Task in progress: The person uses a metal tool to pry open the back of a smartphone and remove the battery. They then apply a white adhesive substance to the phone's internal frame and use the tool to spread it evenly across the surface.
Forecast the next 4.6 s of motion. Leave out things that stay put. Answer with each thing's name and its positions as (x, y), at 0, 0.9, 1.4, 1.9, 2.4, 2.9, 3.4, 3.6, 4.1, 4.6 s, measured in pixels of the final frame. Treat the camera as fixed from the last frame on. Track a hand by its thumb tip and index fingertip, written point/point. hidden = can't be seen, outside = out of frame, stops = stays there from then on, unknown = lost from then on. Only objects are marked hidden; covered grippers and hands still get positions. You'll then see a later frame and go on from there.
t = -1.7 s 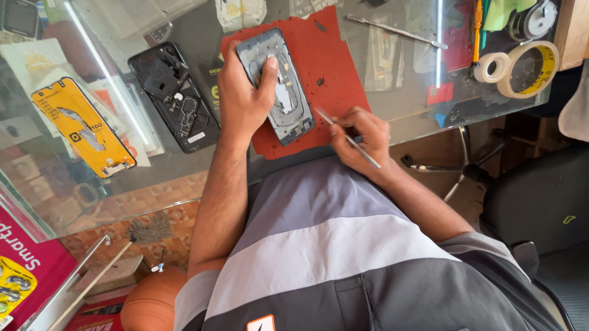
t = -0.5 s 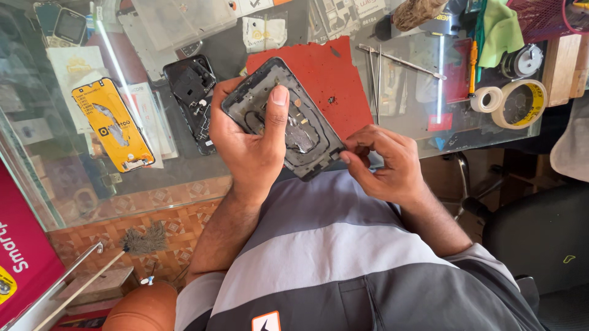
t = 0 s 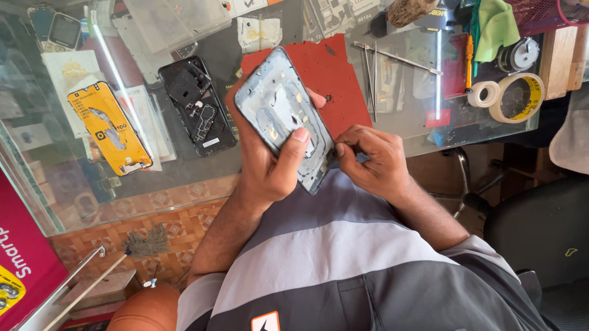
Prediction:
grey smartphone internal frame: (284, 120) (307, 120) (313, 123) (312, 124) (309, 124) (288, 132) (285, 132) (283, 130) (291, 129) (274, 125)
left hand: (300, 129)/(267, 79) (315, 132)/(287, 87) (320, 136)/(295, 88) (318, 143)/(302, 97) (316, 145)/(291, 91) (290, 144)/(287, 93) (283, 144)/(298, 94) (282, 144)/(296, 98) (302, 146)/(270, 91) (282, 137)/(259, 87)
right hand: (342, 143)/(344, 145) (332, 152)/(339, 147) (332, 157)/(348, 156) (332, 158)/(342, 156) (341, 158)/(345, 154) (353, 165)/(357, 167) (357, 171)/(359, 176) (361, 167)/(356, 172) (337, 155)/(349, 152) (349, 147)/(354, 148)

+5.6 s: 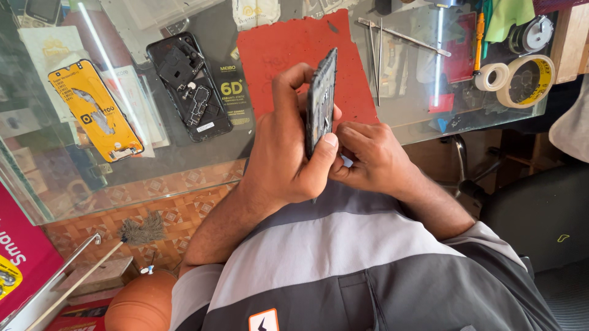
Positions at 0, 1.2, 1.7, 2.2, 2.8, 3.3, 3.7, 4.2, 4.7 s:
grey smartphone internal frame: (321, 118) (316, 119) (328, 120) (324, 125) (302, 125) (284, 126) (284, 126) (295, 116) (331, 116)
left hand: (327, 134)/(306, 73) (323, 127)/(299, 73) (336, 131)/(314, 78) (332, 134)/(311, 76) (304, 124)/(304, 67) (278, 136)/(314, 103) (279, 135)/(314, 101) (282, 121)/(284, 68) (336, 125)/(320, 83)
right hand: (334, 152)/(349, 151) (337, 151)/(348, 148) (338, 154)/(348, 148) (347, 152)/(352, 153) (359, 139)/(364, 152) (360, 155)/(359, 153) (357, 155)/(364, 158) (337, 149)/(341, 145) (332, 148)/(349, 148)

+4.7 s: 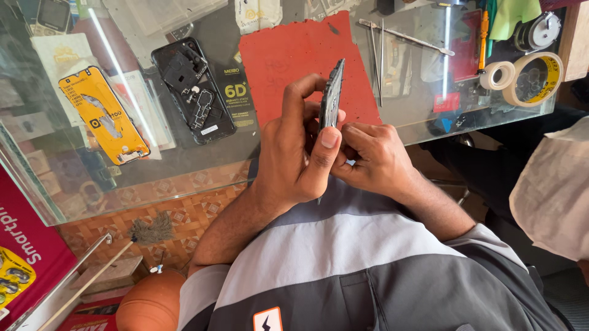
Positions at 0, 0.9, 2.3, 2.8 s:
grey smartphone internal frame: (330, 120) (304, 125) (312, 128) (296, 133)
left hand: (335, 128)/(319, 86) (278, 102)/(306, 83) (307, 113)/(310, 78) (292, 120)/(294, 85)
right hand: (333, 150)/(350, 150) (349, 154)/(344, 157) (338, 143)/(344, 139) (327, 138)/(333, 133)

